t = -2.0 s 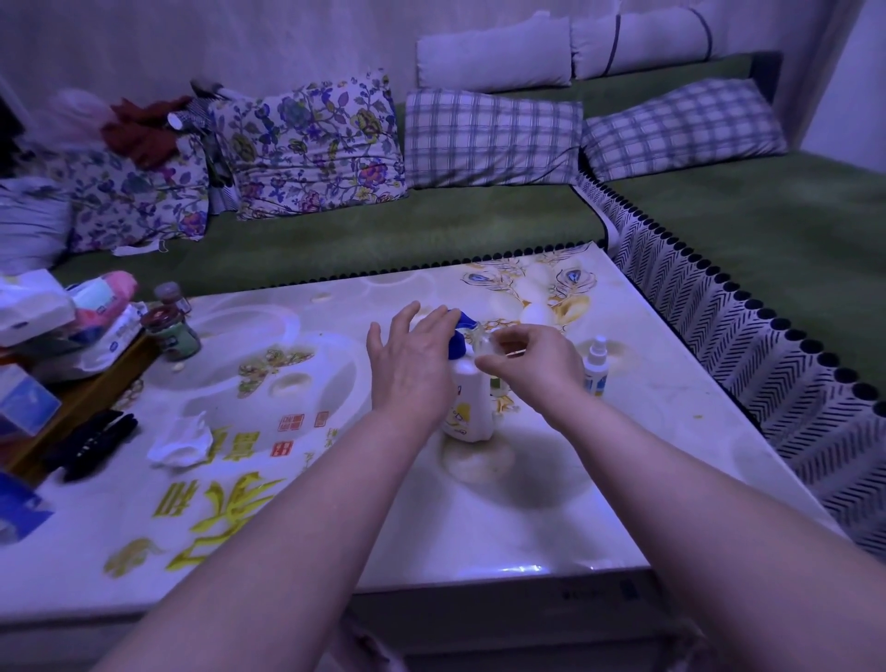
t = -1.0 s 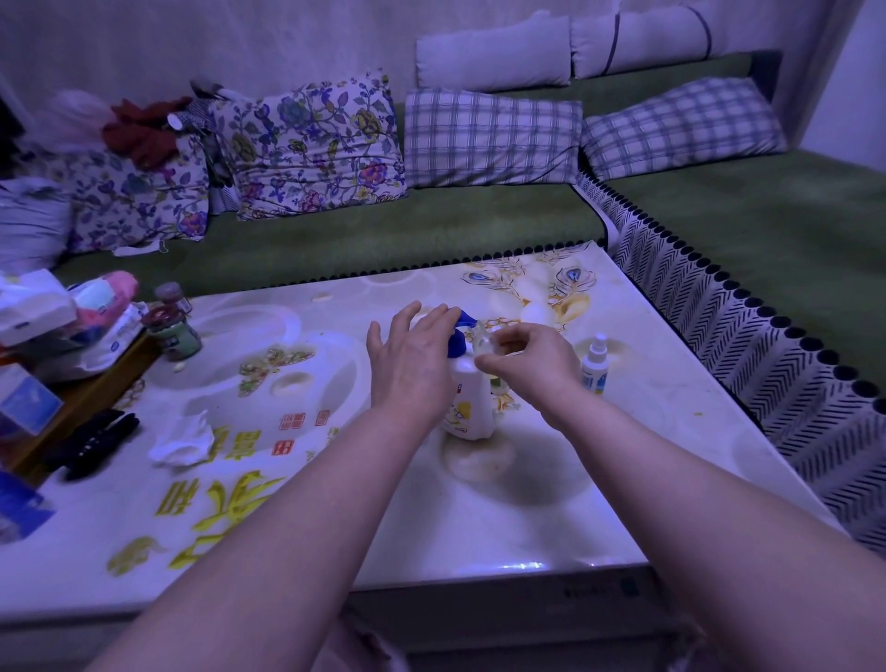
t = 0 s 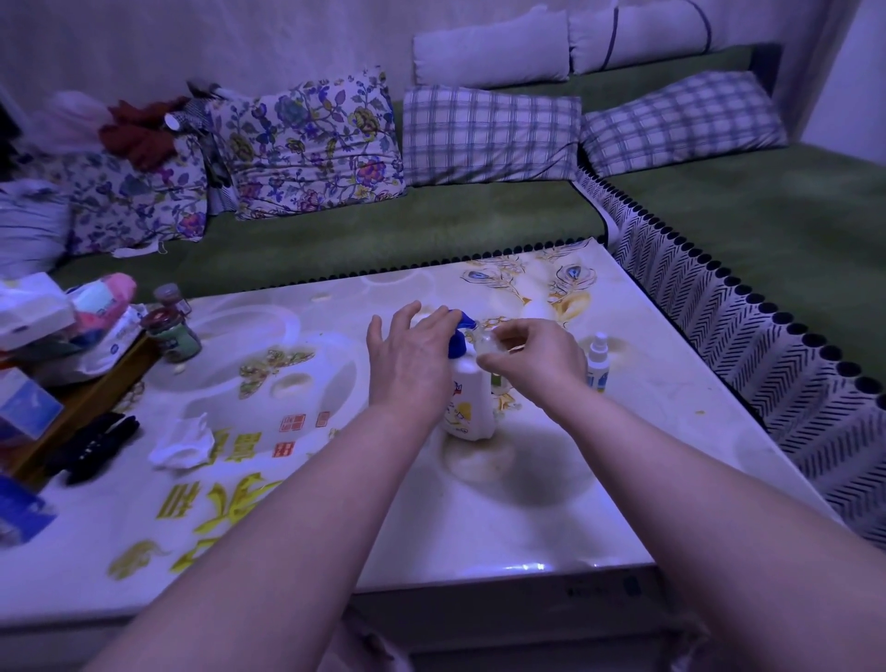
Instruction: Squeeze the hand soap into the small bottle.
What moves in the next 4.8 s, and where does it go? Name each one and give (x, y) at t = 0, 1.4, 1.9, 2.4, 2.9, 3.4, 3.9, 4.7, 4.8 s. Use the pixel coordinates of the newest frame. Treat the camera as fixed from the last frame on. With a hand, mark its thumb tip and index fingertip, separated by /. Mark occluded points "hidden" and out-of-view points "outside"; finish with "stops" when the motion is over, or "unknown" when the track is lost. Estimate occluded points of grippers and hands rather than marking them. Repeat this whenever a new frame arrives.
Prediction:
left hand: (428, 352)/(457, 307) (429, 359)/(456, 305) (433, 362)/(456, 307) (466, 328)/(464, 324) (486, 350)/(463, 324) (447, 338)/(458, 307) (438, 352)/(455, 306) (447, 332)/(457, 308) (443, 339)/(454, 306)

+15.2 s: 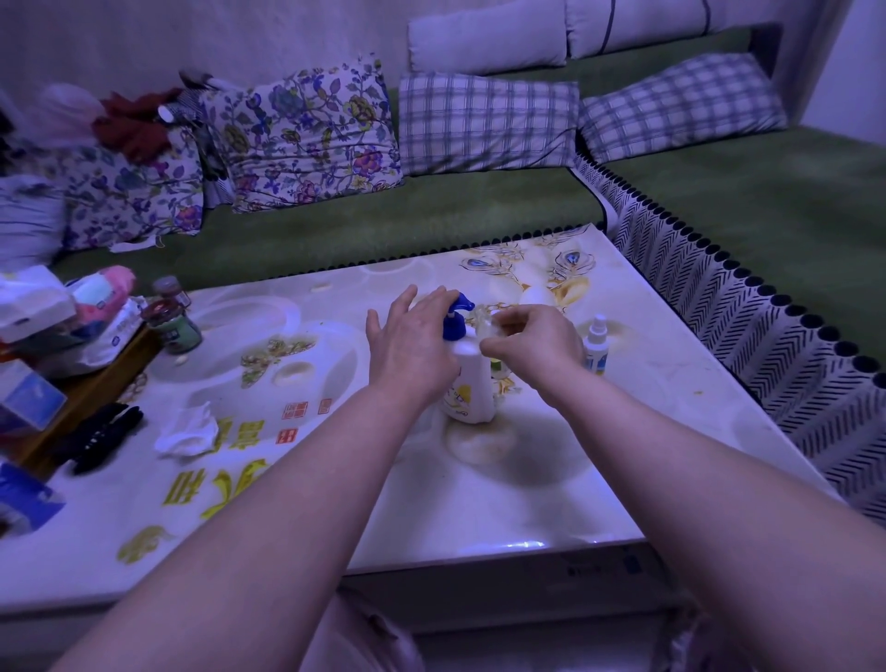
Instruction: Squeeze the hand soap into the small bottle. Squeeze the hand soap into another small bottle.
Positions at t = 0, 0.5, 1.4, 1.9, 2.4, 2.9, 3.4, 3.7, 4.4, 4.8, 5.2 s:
small clear bottle: (486, 328) (483, 327) (483, 332) (485, 313) (486, 318) (489, 320) (498, 328) (500, 340) (525, 399) (535, 421) (536, 428)
left hand: (437, 350)/(456, 288) (439, 347)/(455, 288) (437, 349)/(460, 296) (430, 348)/(459, 292) (439, 344)/(458, 289) (434, 348)/(457, 290) (434, 347)/(458, 291) (442, 349)/(458, 275) (444, 372)/(466, 350) (446, 385)/(469, 369) (456, 392)/(481, 381)
right hand: (485, 345)/(489, 322) (478, 343)/(484, 320) (479, 347)/(485, 328) (478, 333)/(481, 313) (481, 335)/(487, 315) (488, 338)/(495, 314) (493, 343)/(500, 319) (500, 355)/(506, 330) (520, 413)/(527, 378) (532, 425)/(537, 397) (534, 426)/(539, 410)

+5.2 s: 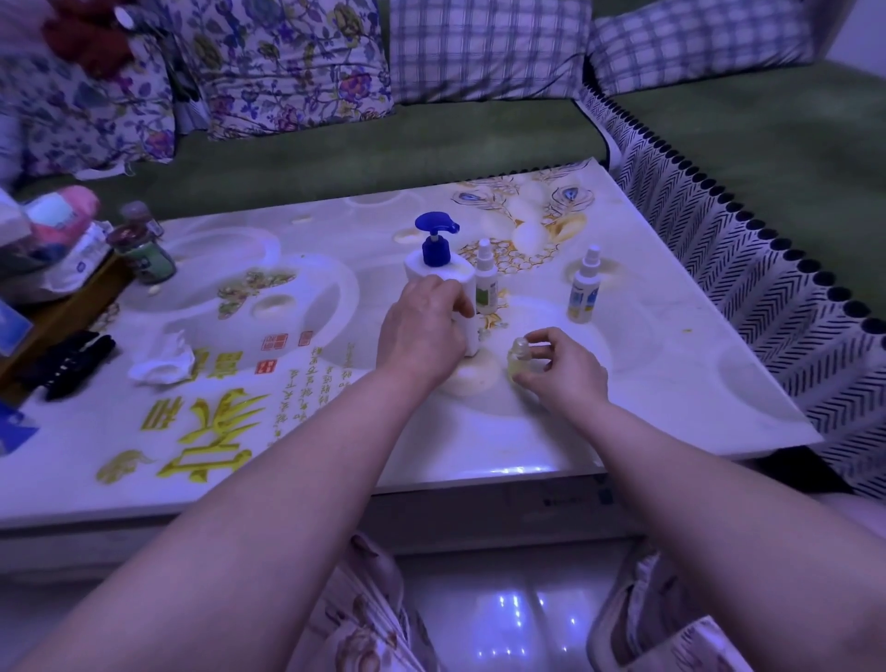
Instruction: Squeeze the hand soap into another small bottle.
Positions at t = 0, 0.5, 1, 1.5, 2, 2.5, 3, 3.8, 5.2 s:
small clear bottle: (519, 360) (524, 357) (526, 360) (534, 348) (501, 291) (474, 264) stops
left hand: (437, 319)/(464, 308) (438, 317)/(467, 308) (448, 313)/(474, 306) (445, 306)/(472, 299) (406, 265)/(428, 237) (414, 248)/(437, 199) (415, 247)/(433, 192) (416, 254)/(441, 206) (418, 237)/(441, 199)
right hand: (517, 358)/(524, 342) (520, 351)/(519, 345) (518, 363)/(527, 352) (523, 358)/(534, 340) (485, 303)/(499, 276) (463, 272)/(478, 251) (453, 269)/(471, 251) (449, 269)/(468, 252) (457, 273)/(468, 256)

